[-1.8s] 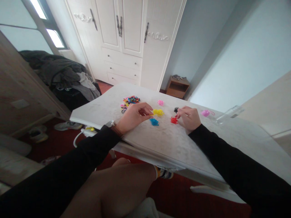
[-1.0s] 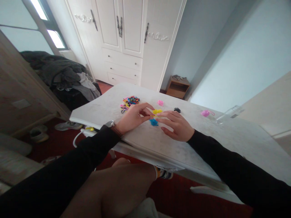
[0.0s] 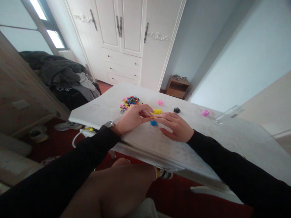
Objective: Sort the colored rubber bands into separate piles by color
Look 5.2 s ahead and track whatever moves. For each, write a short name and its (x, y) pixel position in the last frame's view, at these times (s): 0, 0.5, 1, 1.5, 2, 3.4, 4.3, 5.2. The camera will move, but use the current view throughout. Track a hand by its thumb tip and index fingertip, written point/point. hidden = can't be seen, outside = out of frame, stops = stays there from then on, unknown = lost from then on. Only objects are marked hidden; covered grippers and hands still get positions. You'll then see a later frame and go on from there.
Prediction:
yellow rubber band: (152, 118) (153, 119) (157, 110) hidden hidden hidden hidden hidden
pink rubber band: (154, 117) (155, 118) (169, 108) (171, 108) (161, 103) hidden hidden hidden
left hand: (155, 119)/(153, 115) (155, 119)/(153, 117) (157, 109)/(156, 111) (148, 101)/(147, 103) (138, 100)/(137, 103) (140, 109)/(141, 110) (137, 109)/(140, 108) (143, 105)/(139, 102)
right hand: (160, 129)/(151, 120) (161, 129)/(151, 121) (173, 112)/(167, 110) (175, 111)/(170, 109) (164, 104)/(161, 104) (177, 111)/(175, 112) (177, 112)/(174, 114) (177, 112)/(174, 114)

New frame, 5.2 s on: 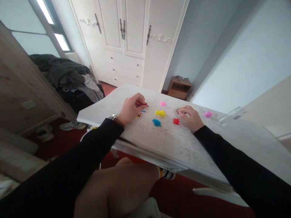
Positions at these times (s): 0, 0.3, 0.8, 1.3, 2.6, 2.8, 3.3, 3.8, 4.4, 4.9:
black rubber band: (146, 105) (150, 105) (158, 112) (157, 111) (158, 111) (158, 112) (175, 105) (180, 110) hidden hidden
pink rubber band: hidden (150, 107) (158, 114) (156, 113) (156, 113) (156, 114) (157, 113) (157, 114) (157, 118) (157, 119)
left hand: (146, 106)/(143, 103) (152, 108)/(146, 105) (163, 116)/(155, 110) (161, 114)/(154, 109) (157, 114)/(154, 108) (159, 115)/(156, 109) (159, 115)/(156, 112) (158, 115)/(155, 113) (159, 118)/(157, 116) (160, 119)/(158, 117)
right hand: (179, 112)/(177, 115) (172, 118)/(168, 117) (163, 128)/(154, 122) (165, 128)/(156, 123) (160, 110)/(158, 110) (159, 113)/(157, 115) (176, 106)/(175, 108) (181, 111)/(180, 111) (165, 125)/(159, 120) (164, 127)/(157, 123)

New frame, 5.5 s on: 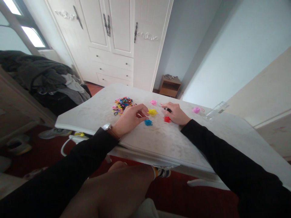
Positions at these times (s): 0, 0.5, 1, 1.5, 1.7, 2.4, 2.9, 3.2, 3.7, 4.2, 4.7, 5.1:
black rubber band: (161, 106) (166, 109) (169, 111) hidden hidden hidden hidden hidden hidden hidden hidden hidden
left hand: (150, 118)/(148, 116) (150, 118)/(148, 116) (151, 118)/(147, 116) (150, 118)/(147, 116) (151, 118)/(147, 115) (153, 116)/(148, 110) (152, 117)/(149, 110) (152, 117)/(149, 111) (154, 118)/(150, 115) (153, 115)/(147, 111) (153, 119)/(148, 114) (154, 121)/(151, 118)
right hand: (165, 111)/(161, 109) (171, 107)/(170, 113) (170, 110)/(172, 118) (167, 109)/(163, 107) (169, 107)/(165, 105) (154, 126)/(145, 122) (154, 126)/(146, 123) (156, 121)/(151, 122) (155, 124)/(148, 120) (154, 123)/(156, 123) (158, 116)/(159, 120) (152, 118)/(153, 120)

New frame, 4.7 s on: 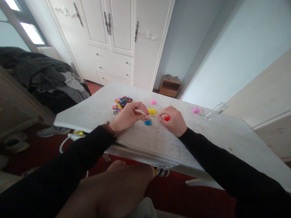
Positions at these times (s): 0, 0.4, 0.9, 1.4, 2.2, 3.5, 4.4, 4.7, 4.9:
pink rubber band: (148, 117) (148, 120) (148, 118) (149, 119) (150, 116) (152, 100) hidden hidden hidden
black rubber band: hidden (150, 118) (150, 117) (150, 118) (159, 108) hidden hidden hidden hidden
left hand: (153, 119)/(148, 113) (154, 120)/(151, 117) (155, 118)/(149, 114) (153, 118)/(150, 114) (151, 117)/(148, 109) (151, 98)/(150, 99) (129, 105)/(130, 106) (132, 108)/(133, 107) (133, 106)/(132, 108)
right hand: (158, 116)/(159, 119) (152, 117)/(153, 120) (150, 121)/(147, 121) (151, 121)/(150, 124) (164, 109)/(162, 112) (177, 106)/(175, 106) (176, 107)/(174, 107) stops

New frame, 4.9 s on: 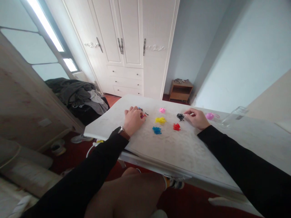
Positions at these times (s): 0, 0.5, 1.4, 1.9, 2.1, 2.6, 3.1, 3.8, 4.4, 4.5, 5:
red rubber band: hidden (141, 114) (159, 125) (160, 128) (160, 127) (166, 126) (177, 122) (178, 125) hidden hidden hidden
pink rubber band: hidden (140, 113) (157, 124) (158, 127) (158, 126) (158, 127) (158, 126) (158, 126) (156, 118) (158, 114) (162, 109)
left hand: (144, 116)/(143, 118) (141, 113)/(142, 114) (157, 124)/(156, 126) (158, 127)/(158, 128) (158, 126)/(158, 128) (159, 126)/(158, 128) (158, 126)/(157, 128) (158, 126)/(157, 128) (155, 117)/(157, 119) (156, 114)/(158, 115) (161, 108)/(161, 106)
right hand: (185, 114)/(184, 115) (185, 115)/(183, 115) (184, 116)/(182, 116) (183, 115)/(181, 116) (175, 123)/(172, 123) (171, 128)/(167, 130) (179, 118)/(182, 125) (176, 121)/(180, 128) (183, 112)/(182, 120) stops

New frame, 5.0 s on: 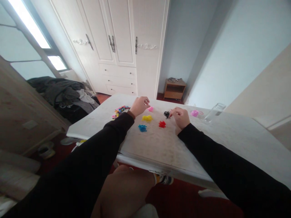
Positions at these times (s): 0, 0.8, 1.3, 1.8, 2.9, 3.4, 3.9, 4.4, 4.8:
red rubber band: hidden hidden hidden hidden (146, 118) (146, 122) (152, 121) (164, 120) (163, 122)
left hand: (149, 106)/(149, 104) (134, 115)/(135, 113) (134, 116)/(135, 117) (136, 117)/(136, 119) (143, 122)/(146, 122) (144, 126)/(148, 127) stops
right hand: (170, 110)/(169, 117) (168, 112)/(168, 119) (167, 113)/(167, 119) (166, 114)/(167, 120) (157, 123)/(156, 126) (153, 131)/(145, 126) (157, 123)/(153, 125) (164, 114)/(166, 123) (164, 115)/(166, 123)

